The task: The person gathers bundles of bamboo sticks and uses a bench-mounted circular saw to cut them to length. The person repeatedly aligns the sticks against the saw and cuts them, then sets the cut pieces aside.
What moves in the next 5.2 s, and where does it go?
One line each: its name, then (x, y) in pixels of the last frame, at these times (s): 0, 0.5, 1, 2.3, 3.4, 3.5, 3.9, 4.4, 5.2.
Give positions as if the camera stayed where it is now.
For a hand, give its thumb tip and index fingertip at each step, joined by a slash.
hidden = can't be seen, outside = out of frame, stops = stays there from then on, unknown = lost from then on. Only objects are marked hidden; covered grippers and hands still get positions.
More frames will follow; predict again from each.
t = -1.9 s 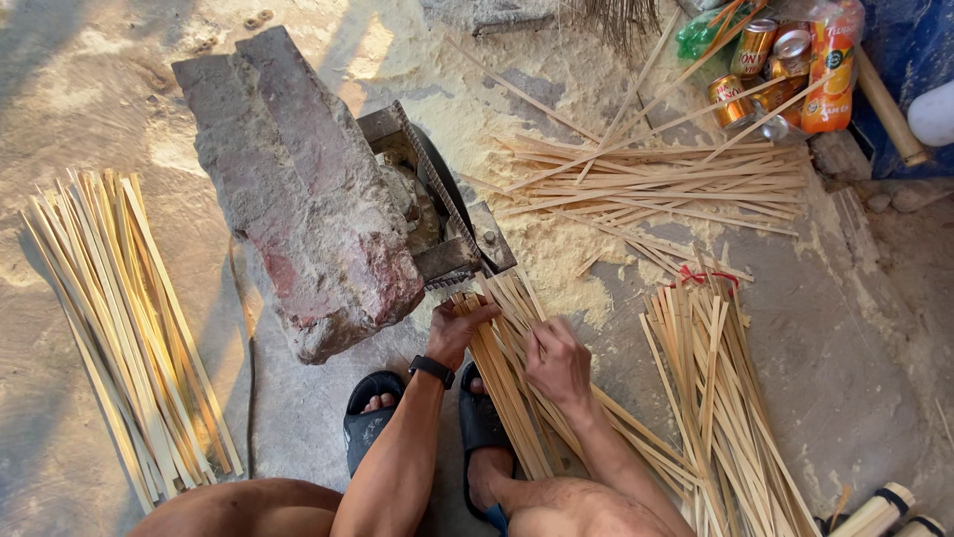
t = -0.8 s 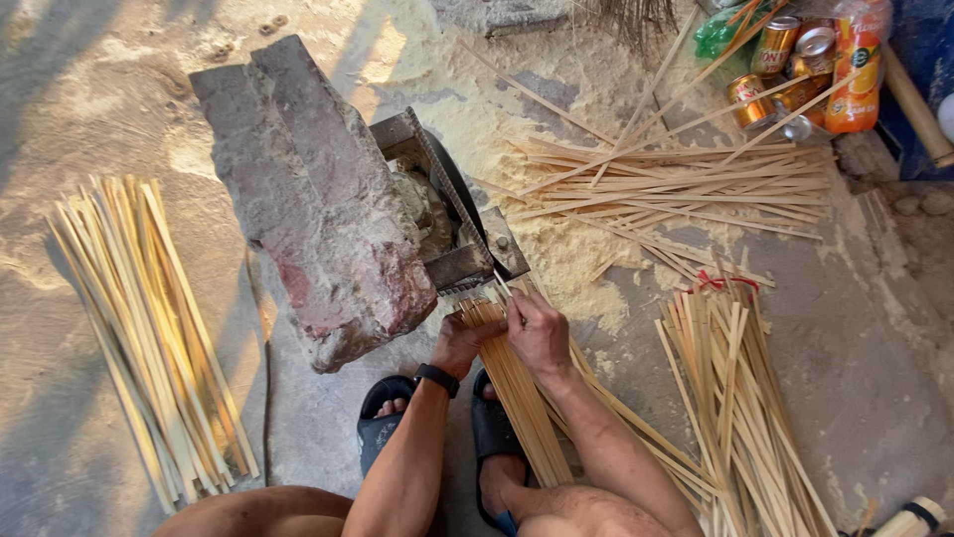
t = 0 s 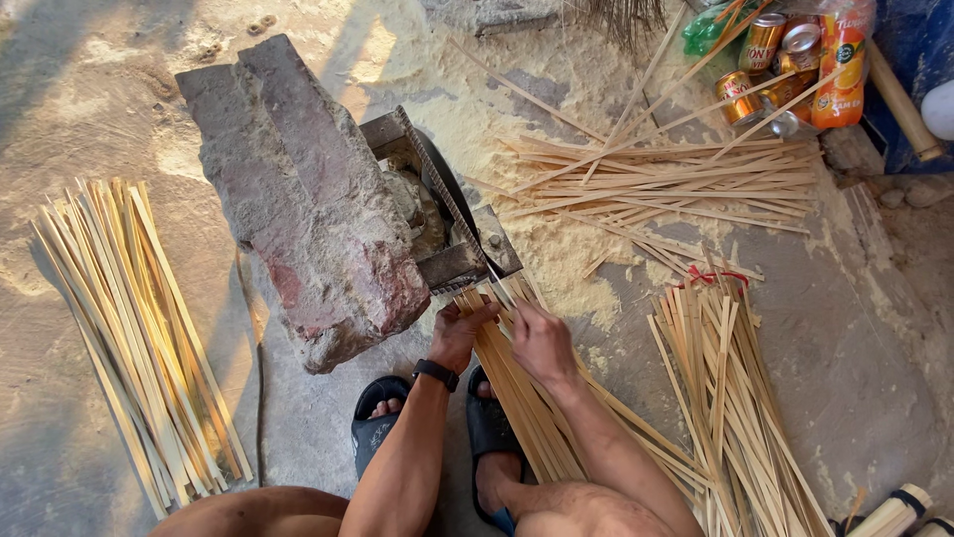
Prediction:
right hand: (520, 314)/(516, 301) (519, 318)/(517, 309) (528, 342)/(535, 326) (523, 330)/(520, 316) (508, 300)/(504, 292) (504, 297)/(503, 288) (527, 349)/(529, 334) (508, 302)/(506, 297) (513, 304)/(512, 295)

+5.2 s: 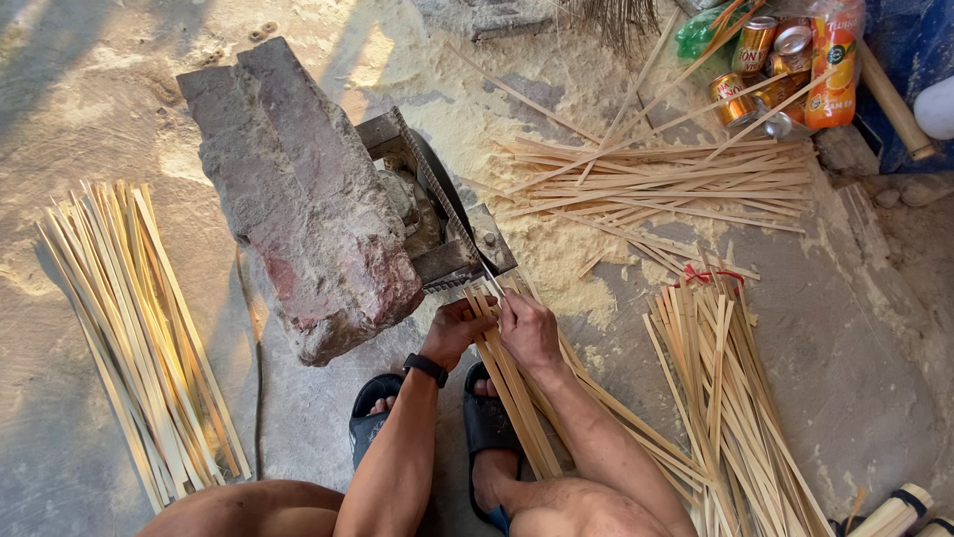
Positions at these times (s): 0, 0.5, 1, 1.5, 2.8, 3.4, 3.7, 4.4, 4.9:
right hand: (504, 302)/(504, 293) (512, 355)/(514, 340) (508, 310)/(508, 300) (514, 312)/(515, 305) (508, 344)/(509, 334) (506, 313)/(505, 305) (508, 346)/(505, 332) (515, 341)/(521, 323) (509, 318)/(509, 308)

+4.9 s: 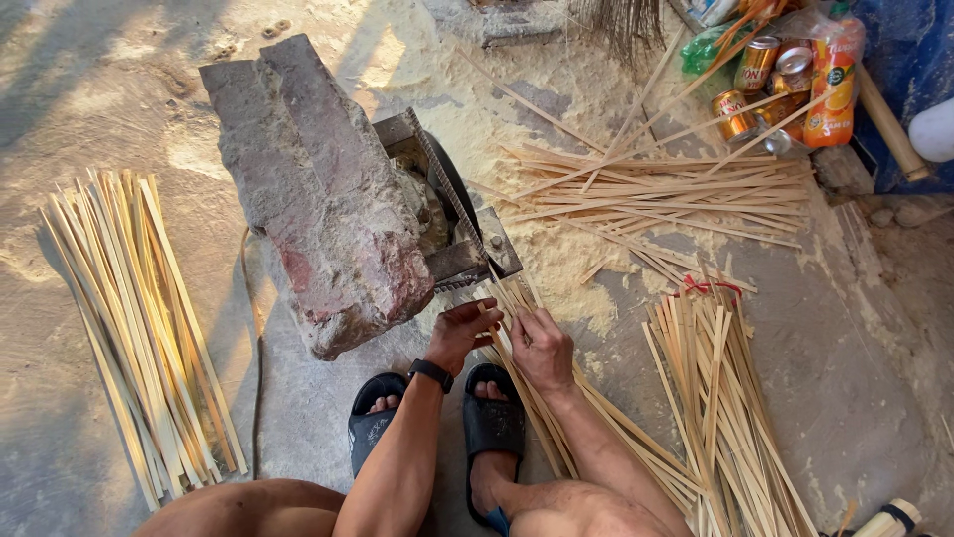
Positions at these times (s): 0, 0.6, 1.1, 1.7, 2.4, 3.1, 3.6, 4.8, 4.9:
bundle of bamboo sticks: (590, 400) (590, 400) (590, 400) (590, 400) (590, 400) (568, 415) (567, 423) outside outside
left hand: (494, 315)/(495, 305) (493, 313)/(497, 307) (492, 312)/(496, 308) (489, 311)/(494, 305) (489, 308)/(490, 299) (501, 335)/(500, 327) (556, 420)/(572, 391) (693, 403)/(699, 335) (692, 384)/(697, 337)
right hand: (517, 318)/(517, 308) (516, 310)/(515, 300) (503, 298)/(504, 293) (539, 352)/(540, 338) (503, 298)/(503, 290) (560, 443)/(584, 407) (570, 455)/(586, 422) (685, 383)/(712, 359) (662, 374)/(682, 358)

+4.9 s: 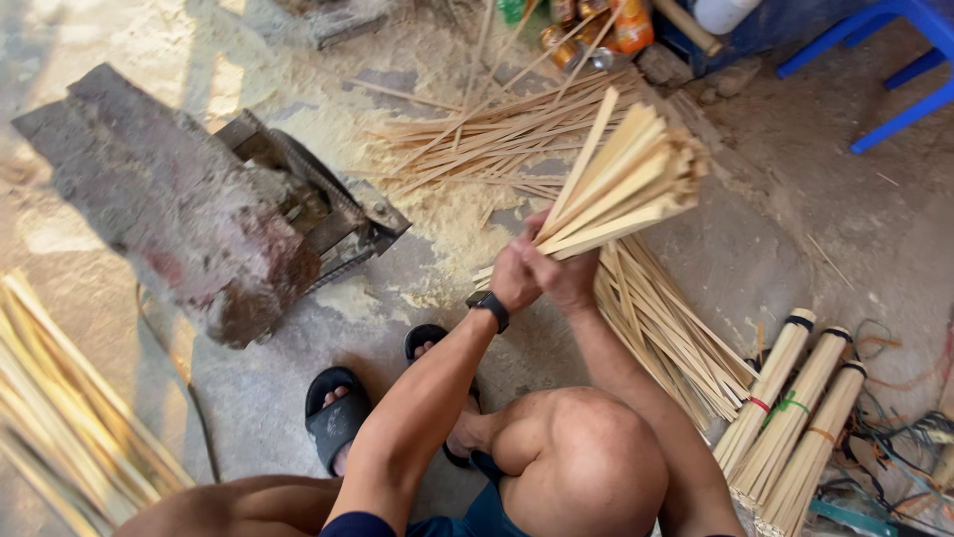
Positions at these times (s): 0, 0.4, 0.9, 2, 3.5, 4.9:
bundle of bamboo sticks: (590, 212) (502, 268) (472, 316) (413, 311) (394, 316) (392, 322)
left hand: (562, 251)/(553, 211) (466, 284)/(449, 238) (428, 284)/(419, 268) (395, 279)/(394, 270) (390, 280)/(397, 279) (392, 278)/(387, 275)
right hand: (519, 240)/(530, 222) (503, 311)/(509, 293) (455, 323)/(461, 305) (404, 269)/(403, 262) (418, 277)/(416, 269) (428, 290)/(429, 279)

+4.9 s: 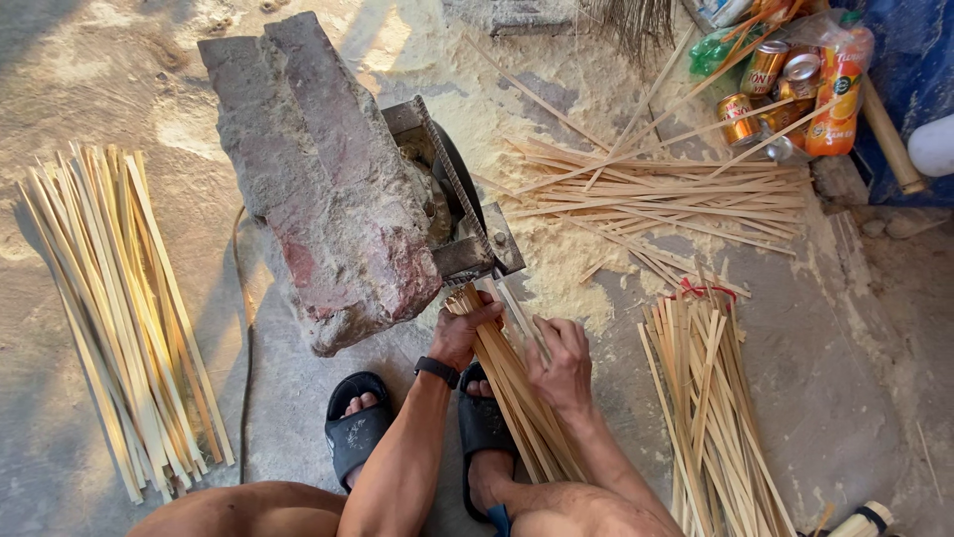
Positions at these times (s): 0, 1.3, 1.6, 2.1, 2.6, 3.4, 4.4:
right hand: (531, 334)/(535, 322) (511, 374)/(518, 355) (509, 370)/(518, 353) (519, 356)/(518, 349) (516, 307)/(521, 310) (527, 332)/(527, 321) (521, 352)/(518, 346)

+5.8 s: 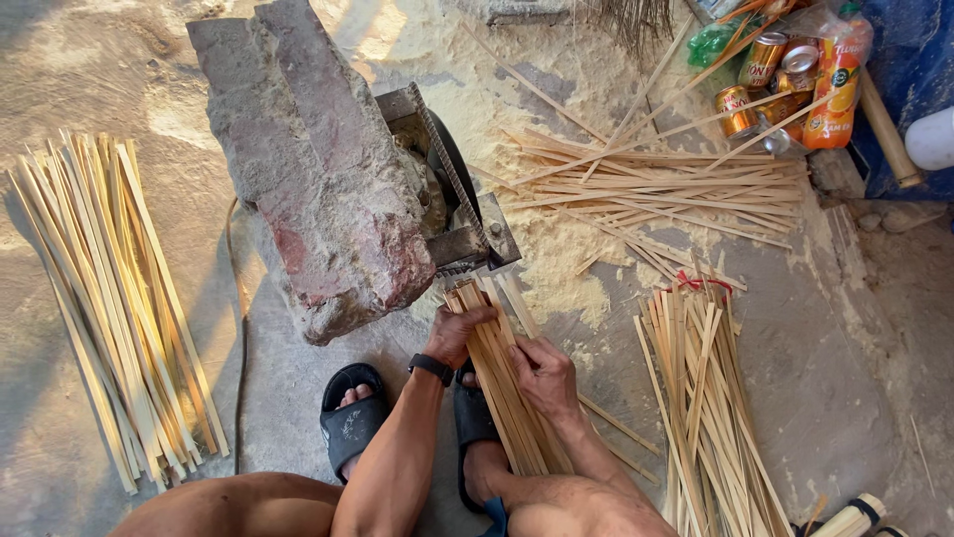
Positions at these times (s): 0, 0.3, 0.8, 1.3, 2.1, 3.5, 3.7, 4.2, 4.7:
left hand: (491, 310)/(491, 308) (488, 305)/(488, 302) (488, 303)/(488, 299) (488, 301)/(489, 293) (494, 305)/(494, 297) (492, 308)/(493, 304) (478, 303)/(484, 295) (480, 306)/(485, 300) (471, 308)/(473, 299)
right hand: (513, 348)/(515, 336) (523, 331)/(523, 320) (502, 295)/(502, 284) (521, 327)/(518, 317) (519, 348)/(518, 339) (518, 349)/(519, 345) (532, 344)/(532, 331) (503, 290)/(502, 282) (535, 360)/(548, 335)

